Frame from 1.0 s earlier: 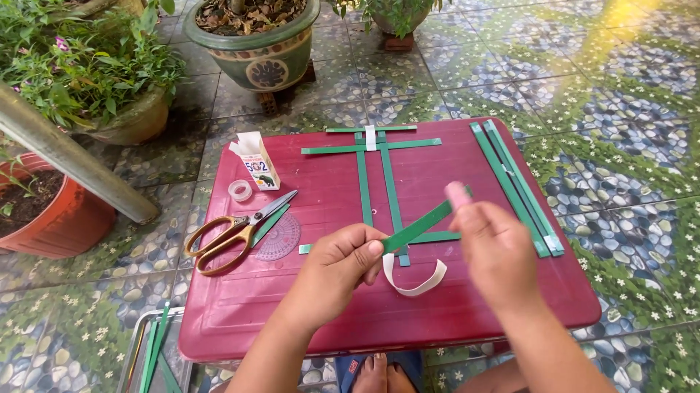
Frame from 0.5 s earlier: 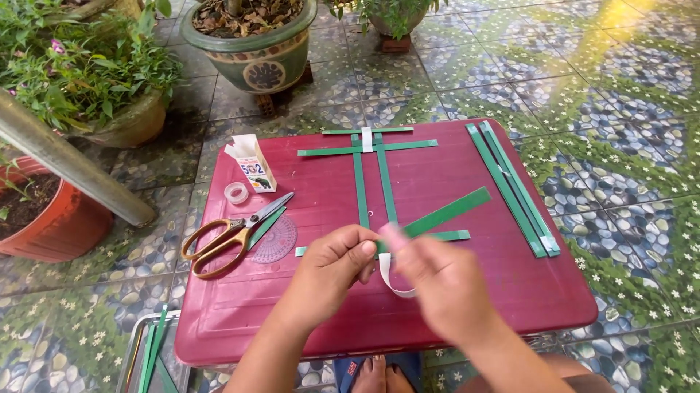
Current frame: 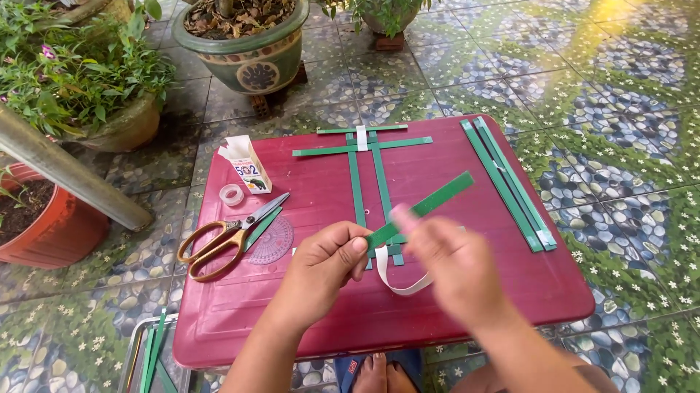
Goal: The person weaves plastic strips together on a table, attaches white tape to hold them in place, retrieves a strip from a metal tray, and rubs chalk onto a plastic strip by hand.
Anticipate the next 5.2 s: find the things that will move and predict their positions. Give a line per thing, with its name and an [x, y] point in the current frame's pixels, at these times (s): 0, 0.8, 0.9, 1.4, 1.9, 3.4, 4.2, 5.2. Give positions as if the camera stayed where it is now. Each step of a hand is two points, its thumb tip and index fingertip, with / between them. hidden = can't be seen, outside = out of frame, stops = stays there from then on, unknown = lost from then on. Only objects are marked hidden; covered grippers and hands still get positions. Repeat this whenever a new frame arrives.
green plastic strip: [419, 210] [414, 212] [413, 221] [428, 213] [419, 212] [439, 212] [366, 167] [467, 223]
pink chalk piece: [404, 218] [419, 207] [453, 192] [396, 234] [416, 211] [467, 227] [441, 289] [457, 240]
left hand: [365, 242]/[375, 252] [365, 242]/[376, 251] [367, 242]/[376, 254] [367, 242]/[377, 251] [368, 243]/[379, 253] [382, 245]/[389, 257] [326, 218]/[341, 216] [388, 251]/[391, 250]
right hand: [419, 224]/[410, 247] [424, 223]/[416, 251] [440, 210]/[433, 242] [414, 229]/[415, 265] [420, 223]/[419, 254] [421, 232]/[432, 245] [407, 281]/[404, 288] [409, 241]/[404, 238]

